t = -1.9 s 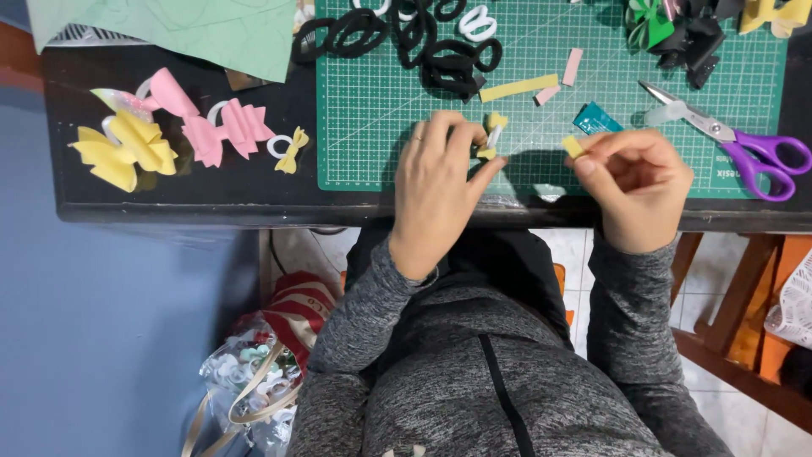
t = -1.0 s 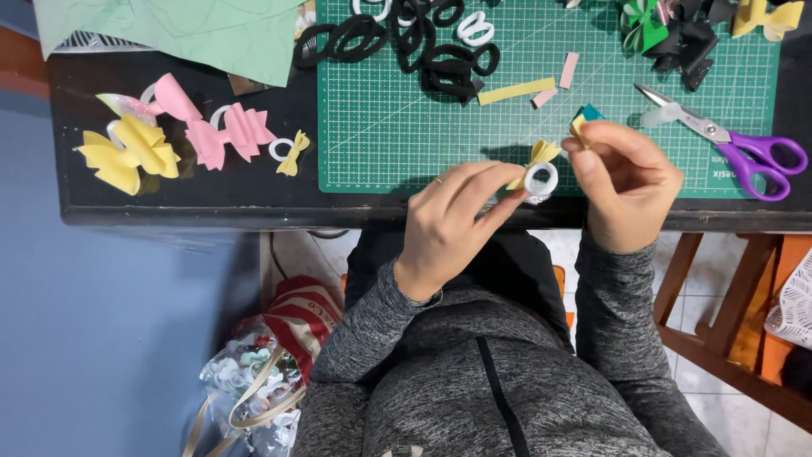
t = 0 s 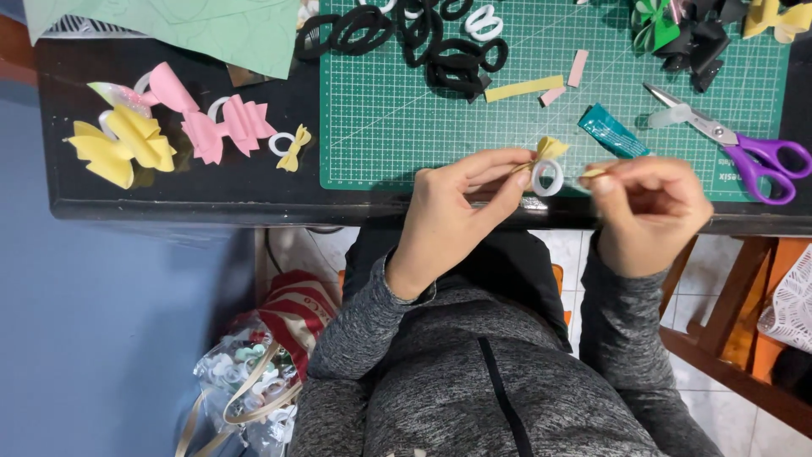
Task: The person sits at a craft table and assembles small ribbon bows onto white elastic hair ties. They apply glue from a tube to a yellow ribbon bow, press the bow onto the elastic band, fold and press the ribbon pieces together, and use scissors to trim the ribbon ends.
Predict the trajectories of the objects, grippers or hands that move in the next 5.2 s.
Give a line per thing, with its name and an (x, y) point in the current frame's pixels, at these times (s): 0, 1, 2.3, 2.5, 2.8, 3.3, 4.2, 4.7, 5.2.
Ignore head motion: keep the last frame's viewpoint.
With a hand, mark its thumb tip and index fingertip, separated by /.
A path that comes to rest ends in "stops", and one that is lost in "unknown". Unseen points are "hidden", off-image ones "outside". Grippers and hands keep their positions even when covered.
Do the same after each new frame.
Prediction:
small yellow bow with white elastic hair tie: (546, 166) (551, 166) (548, 166) (545, 164) (542, 162) (534, 167) (546, 169) (556, 186) (554, 186)
short yellow ribbon strip: (593, 173) (575, 173) (568, 170) hidden hidden hidden hidden hidden hidden
left hand: (524, 180)/(528, 152) (530, 176)/(533, 152) (533, 171)/(536, 150) (531, 169)/(532, 146) (529, 167)/(530, 142) (522, 173)/(532, 151) (533, 176)/(535, 153) (543, 185)/(543, 167) (542, 185)/(534, 163)
right hand: (601, 169)/(615, 171) (553, 165)/(578, 166) (555, 163)/(580, 158) (554, 160)/(578, 155) (552, 158)/(576, 159) (554, 161)/(576, 158) (556, 166)/(568, 159) (560, 178)/(571, 169) (556, 179)/(566, 168)

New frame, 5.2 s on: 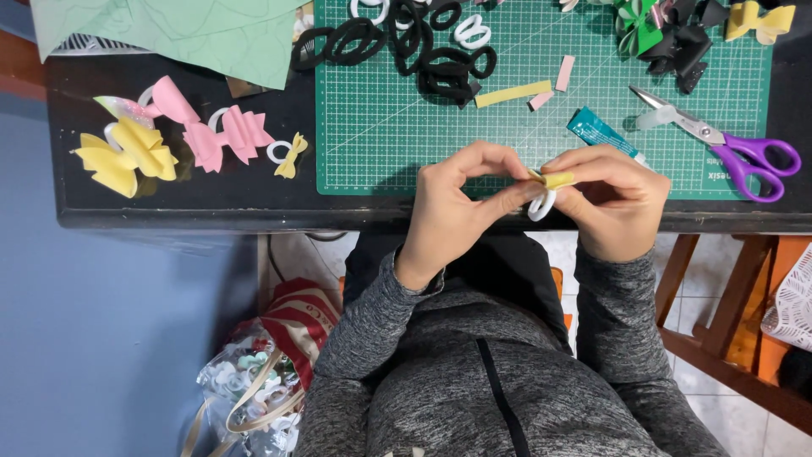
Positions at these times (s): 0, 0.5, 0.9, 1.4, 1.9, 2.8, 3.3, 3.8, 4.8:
small yellow bow with white elastic hair tie: (547, 192) (549, 188) (555, 193) (562, 194) (573, 202) (576, 177) (564, 175) (536, 178) (526, 190)
left hand: (534, 191)/(525, 170) (534, 185)/(531, 167) (537, 194)/(533, 177) (540, 197)/(538, 184) (545, 208)/(556, 191) (537, 209)/(568, 174) (554, 192)/(548, 181) (523, 186)/(529, 163) (519, 198)/(531, 178)
right hand: (549, 185)/(559, 174) (548, 183)/(558, 173) (551, 187)/(565, 172) (558, 181)/(586, 164) (567, 185)/(599, 175) (574, 184)/(613, 151) (569, 180)/(602, 157) (552, 179)/(594, 166) (542, 187)/(594, 195)

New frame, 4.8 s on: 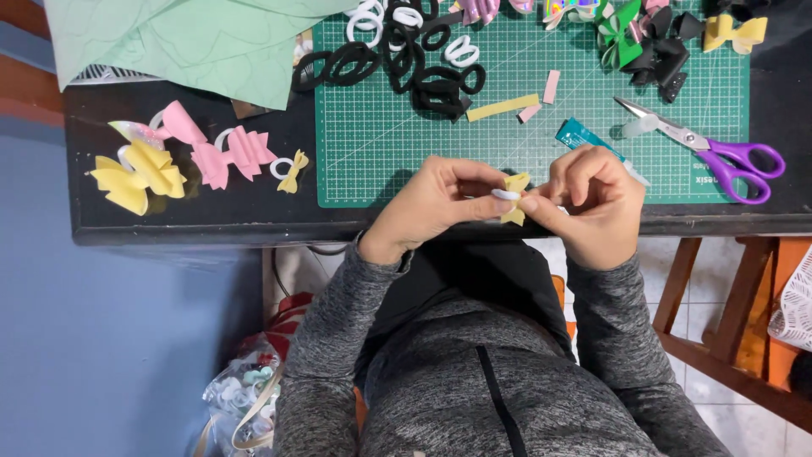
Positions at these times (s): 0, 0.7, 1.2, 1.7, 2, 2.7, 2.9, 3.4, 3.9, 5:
small yellow bow with white elastic hair tie: (511, 198) (506, 191) (513, 207) (508, 195) (523, 188) (529, 185) (529, 181) (542, 181) stops
purple-handled scissors: (704, 146) (704, 146) (717, 143) (720, 146) (718, 240) (579, 278) (583, 303) (562, 254) (561, 236) (568, 230)
left hand: (504, 206)/(516, 186) (503, 197)/(518, 181) (513, 210)/(533, 208) (507, 197)/(526, 194) (519, 193)/(537, 183) (525, 191)/(539, 182) (524, 187)/(537, 181) (534, 194)/(545, 182) (539, 196)/(547, 182) (542, 197)/(549, 184)
right hand: (526, 195)/(576, 201) (669, 174)/(690, 172) (751, 181)/(765, 151) (747, 200)/(768, 154) (644, 279)/(683, 260) (560, 339)/(564, 312) (583, 358)/(577, 336) (529, 307)/(543, 278) (521, 291)/(540, 262) (520, 289)/(540, 261)

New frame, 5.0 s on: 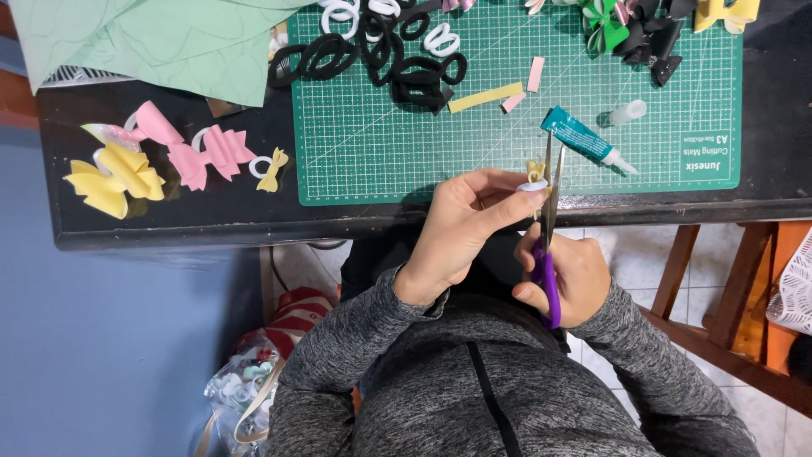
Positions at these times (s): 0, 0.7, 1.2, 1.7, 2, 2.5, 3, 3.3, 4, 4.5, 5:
small yellow bow with white elastic hair tie: (534, 185) (529, 183) (513, 191) (511, 197) (515, 197) (520, 199) (518, 215) (519, 216) (508, 213) (501, 198) (499, 194)
purple-handled scissors: (547, 241) (540, 236) (742, 191) (729, 158) stops
left hand: (529, 200)/(536, 185) (525, 196)/(532, 182) (515, 194)/(531, 194) (511, 206)/(528, 202) (514, 207)/(533, 189) (516, 216)/(530, 186) (513, 224)/(520, 206) (512, 228)/(520, 207) (507, 226)/(515, 204) (502, 210)/(507, 186) (502, 208)/(504, 188)
right hand: (509, 294)/(530, 263) (505, 284)/(526, 266) (688, 228)/(723, 212) (738, 183)/(740, 170) (563, 197)/(569, 187) (539, 205)/(547, 192) (539, 223)/(547, 206) (529, 231)/(541, 214) (529, 221)/(544, 210) (524, 212)/(532, 194) (516, 201)/(528, 193)

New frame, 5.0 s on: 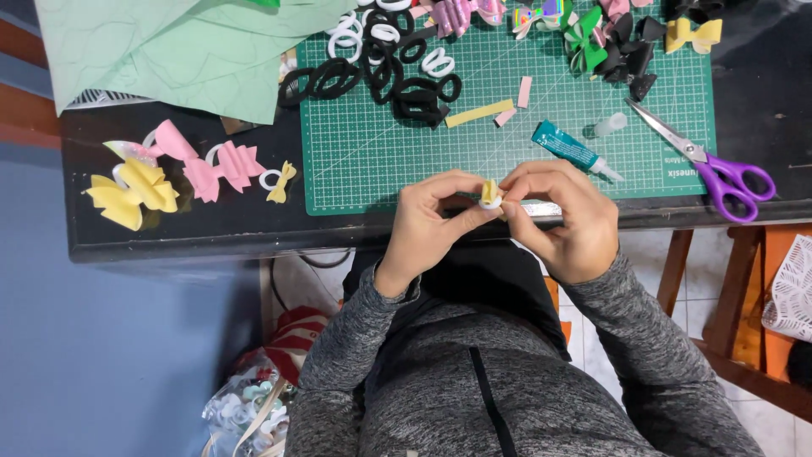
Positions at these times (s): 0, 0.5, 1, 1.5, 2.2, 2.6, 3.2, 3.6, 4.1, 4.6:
small yellow bow with white elastic hair tie: (490, 197) (478, 209) (500, 240) (502, 253) (505, 264) (507, 266) stops
teal glue tube: (572, 149) (572, 149) (566, 142) (617, 183) (583, 210) (582, 212) (582, 225) (582, 228) (588, 234) (590, 237)
left hand: (493, 211)/(494, 192) (482, 215)/(475, 197) (498, 233)/(502, 230) (501, 249)/(509, 249) (509, 258)/(509, 260) (514, 264)/(509, 265) (511, 266)/(511, 269) (514, 269)/(509, 272) stops
right hand: (505, 203)/(516, 194) (593, 162)/(603, 161) (569, 151)/(589, 144) (654, 165)/(637, 182) (591, 211)/(583, 211) (594, 205)/(584, 210) (589, 219)/(581, 216) (582, 228)/(576, 219) (578, 233)/(573, 226) (575, 231)/(577, 228)

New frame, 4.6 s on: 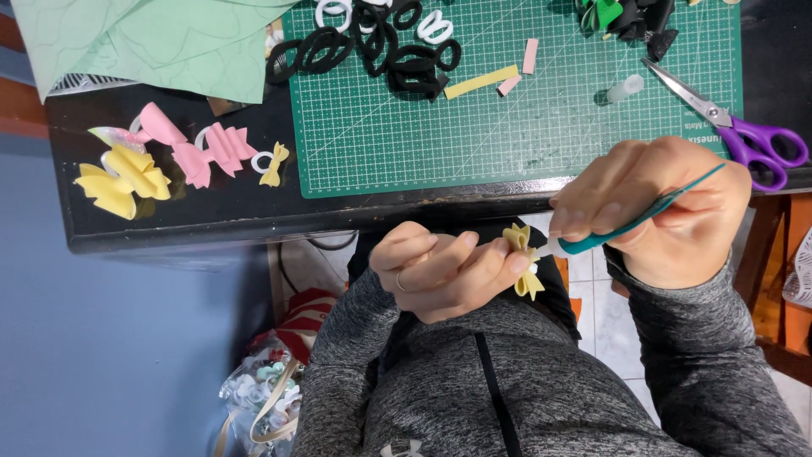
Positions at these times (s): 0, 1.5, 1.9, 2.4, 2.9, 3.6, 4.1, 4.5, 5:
small yellow bow with white elastic hair tie: (524, 261) (526, 263) (528, 264) (529, 266) (499, 252) (494, 205) (489, 210) (491, 218) (490, 226)
teal glue tube: (622, 228) (635, 215) (613, 180) (606, 174) (649, 117) (559, 127) stops
left hand: (533, 258)/(525, 260) (535, 258)/(532, 262) (529, 263)/(531, 263) (527, 263)/(531, 264) (511, 248)/(505, 237) (500, 212)/(501, 205) (498, 222)/(504, 212) (497, 227)/(499, 207) (500, 235)/(501, 215)
right hand: (603, 220)/(604, 216) (635, 206)/(625, 207) (625, 177)/(606, 188) (622, 162)/(599, 172) (655, 112)/(650, 102) (579, 139)/(586, 124) (512, 219)/(530, 202) (507, 232)/(545, 224) (509, 242)/(549, 250)

